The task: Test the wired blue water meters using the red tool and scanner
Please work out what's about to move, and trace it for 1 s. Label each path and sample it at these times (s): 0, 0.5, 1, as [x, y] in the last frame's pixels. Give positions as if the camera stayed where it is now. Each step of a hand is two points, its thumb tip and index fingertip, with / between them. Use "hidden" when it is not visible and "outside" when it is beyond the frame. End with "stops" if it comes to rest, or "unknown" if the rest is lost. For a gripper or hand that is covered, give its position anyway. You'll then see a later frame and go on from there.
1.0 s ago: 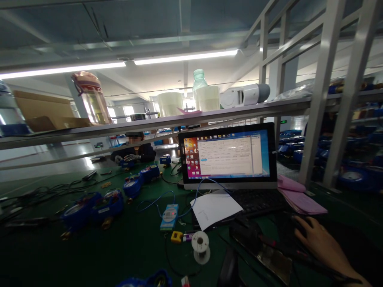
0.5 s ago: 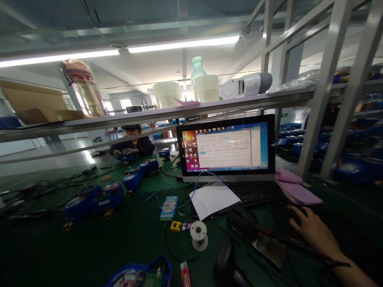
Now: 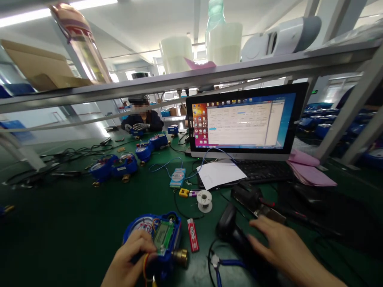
blue water meter: [156, 242] [151, 245] [148, 247]
black barcode scanner: [239, 238] [233, 232] [210, 254]
yellow and green test leads: [153, 281] outside outside
left hand: [153, 249]/[153, 259] [154, 254]/[150, 263] [154, 258]/[150, 266]
right hand: [255, 233]/[250, 225] [243, 261]/[226, 230] [216, 282]/[217, 281]

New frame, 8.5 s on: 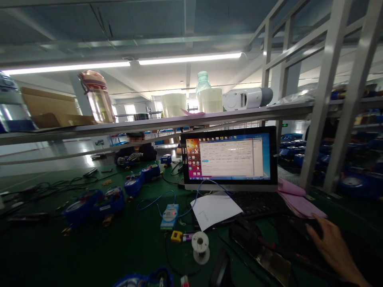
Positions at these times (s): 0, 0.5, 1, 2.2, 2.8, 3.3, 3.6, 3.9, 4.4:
red lighter: [185, 281] [185, 281] [185, 281] [185, 281] [185, 281] [181, 267] [158, 255] outside outside
yellow and green test leads: hidden hidden outside [253, 245] [248, 273] stops
black computer mouse: [311, 229] [303, 234] [303, 234] [303, 234] [303, 234] hidden hidden hidden hidden

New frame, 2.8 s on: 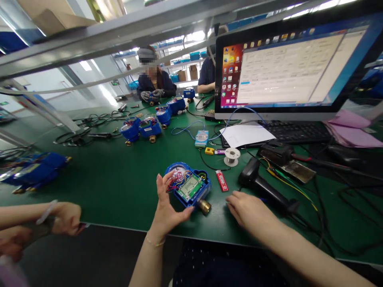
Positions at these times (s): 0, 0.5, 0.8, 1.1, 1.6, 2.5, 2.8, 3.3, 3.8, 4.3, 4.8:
blue water meter: [187, 186] [184, 186] [182, 188] [183, 187] [180, 196] [175, 197] stops
red lighter: [222, 181] [218, 164] [202, 154] [205, 171] [185, 232] [190, 198] [190, 194] [189, 193] [188, 189] [190, 225] [184, 224]
left hand: [190, 204]/[156, 175] [164, 175]/[169, 168] [177, 181]/[170, 174] [187, 197]/[159, 181] [157, 177]/[160, 170] [170, 211]/[175, 216] [166, 209]/[171, 217] [169, 206]/[171, 211] [170, 209]/[174, 209] [173, 210]/[172, 209] [167, 212]/[169, 211]
right hand: [230, 199]/[229, 204] [216, 171]/[219, 173] [194, 160]/[199, 161] [192, 172]/[203, 180] [173, 233]/[181, 239] [179, 203]/[180, 208] [186, 193]/[181, 199] [181, 199]/[181, 206] [179, 201]/[179, 201] [184, 205]/[181, 230] [180, 209]/[182, 235]

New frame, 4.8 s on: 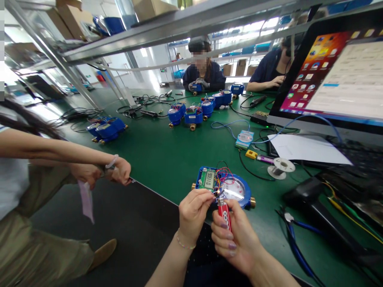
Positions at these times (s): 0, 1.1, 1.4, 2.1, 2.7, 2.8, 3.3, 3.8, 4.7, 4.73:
right hand: [220, 201]/[225, 225] [219, 202]/[226, 230] [219, 202]/[227, 230] [222, 200]/[230, 226] [223, 197]/[230, 224] [225, 195]/[230, 224] [223, 198]/[230, 224] stops

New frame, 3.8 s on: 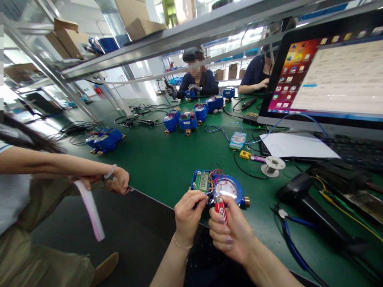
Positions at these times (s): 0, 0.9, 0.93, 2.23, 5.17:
blue water meter: [217, 189] [217, 188] [217, 189] [215, 189] [215, 113]
red lighter: [221, 211] [220, 214] [220, 214] [241, 186] hidden
left hand: [205, 198]/[206, 199] [205, 198]/[206, 199] [205, 198]/[206, 199] [209, 198]/[207, 195] [214, 118]/[205, 108]
right hand: [217, 198]/[223, 221] [216, 200]/[223, 224] [215, 200]/[222, 224] [221, 195]/[227, 198] unknown

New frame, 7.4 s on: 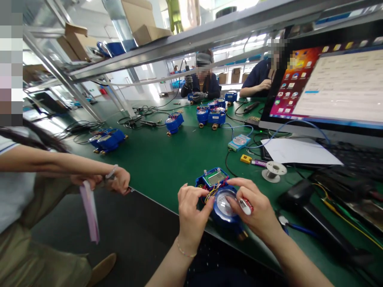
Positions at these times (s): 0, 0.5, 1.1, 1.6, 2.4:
blue water meter: [220, 198] [218, 201] [220, 201] [221, 200] [225, 190]
red lighter: [245, 206] [236, 186] [239, 182] [236, 177] [250, 201]
left hand: [214, 198]/[210, 197] [211, 192]/[208, 190] [209, 189]/[208, 192] [212, 190]/[211, 193] [224, 180]/[223, 183]
right hand: [231, 195]/[238, 205] [211, 187]/[228, 192] [219, 185]/[233, 189] [214, 185]/[231, 186] [247, 188]/[238, 196]

